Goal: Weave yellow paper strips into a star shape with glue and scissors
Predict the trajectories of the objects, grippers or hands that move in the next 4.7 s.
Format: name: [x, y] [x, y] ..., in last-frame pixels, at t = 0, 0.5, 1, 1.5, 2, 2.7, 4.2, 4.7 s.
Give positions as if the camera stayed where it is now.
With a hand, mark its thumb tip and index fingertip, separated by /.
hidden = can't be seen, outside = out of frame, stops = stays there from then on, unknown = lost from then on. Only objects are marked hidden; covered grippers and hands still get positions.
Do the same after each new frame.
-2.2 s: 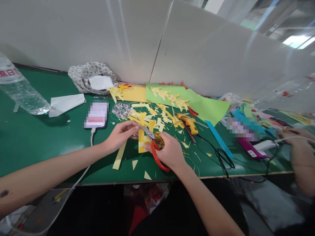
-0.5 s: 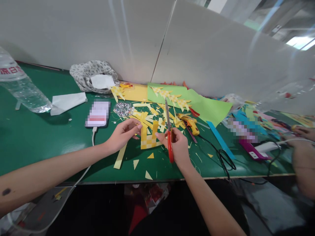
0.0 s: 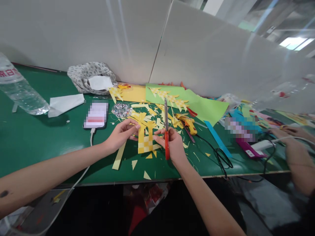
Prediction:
red and yellow scissors: [166, 131] [166, 133] [158, 138] [154, 140] [153, 141] [154, 140] [153, 141] [168, 132]
yellow checkered woven paper shape: [146, 141] [142, 139] [137, 138] [137, 139] [137, 140] [137, 140] [137, 141] [135, 127]
left hand: [140, 126]/[139, 127] [143, 134]/[141, 126] [139, 127]/[138, 127] [139, 128]/[138, 129] [139, 129]/[137, 130] [140, 129]/[138, 128] [140, 129]/[138, 130] [135, 121]/[134, 122]
right hand: [154, 137]/[163, 134] [152, 137]/[160, 135] [150, 140]/[159, 132] [145, 143]/[155, 136] [145, 143]/[155, 140] [145, 144]/[157, 143] [145, 144]/[157, 143] [155, 133]/[161, 135]

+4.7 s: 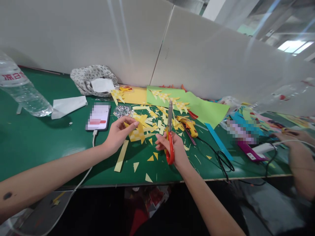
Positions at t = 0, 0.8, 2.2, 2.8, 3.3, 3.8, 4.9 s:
yellow checkered woven paper shape: [137, 130] [149, 142] [146, 130] [153, 141] [149, 142] stops
left hand: [137, 124]/[136, 125] [146, 138]/[147, 134] [140, 127]/[141, 130] [137, 123]/[138, 122] [123, 109]/[122, 110] [125, 104]/[124, 107] [130, 103]/[132, 105]
right hand: [157, 136]/[163, 137] [156, 141]/[164, 139] [170, 134]/[175, 128] [157, 142]/[161, 131] [166, 132]/[170, 127] [156, 141]/[153, 138] [155, 139]/[152, 140]

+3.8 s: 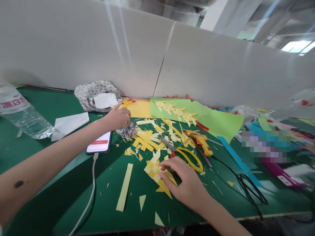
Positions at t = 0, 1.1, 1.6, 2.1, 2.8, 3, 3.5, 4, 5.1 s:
left hand: [128, 122]/[127, 125] [133, 120]/[135, 122] [135, 125]/[134, 125] unknown
right hand: [165, 172]/[161, 167] [164, 168]/[160, 169] [163, 168]/[160, 170] [164, 168]/[161, 170] [158, 172]/[150, 166] [159, 171]/[153, 162] [159, 169]/[154, 158] [160, 170]/[155, 158] [160, 171]/[156, 160]

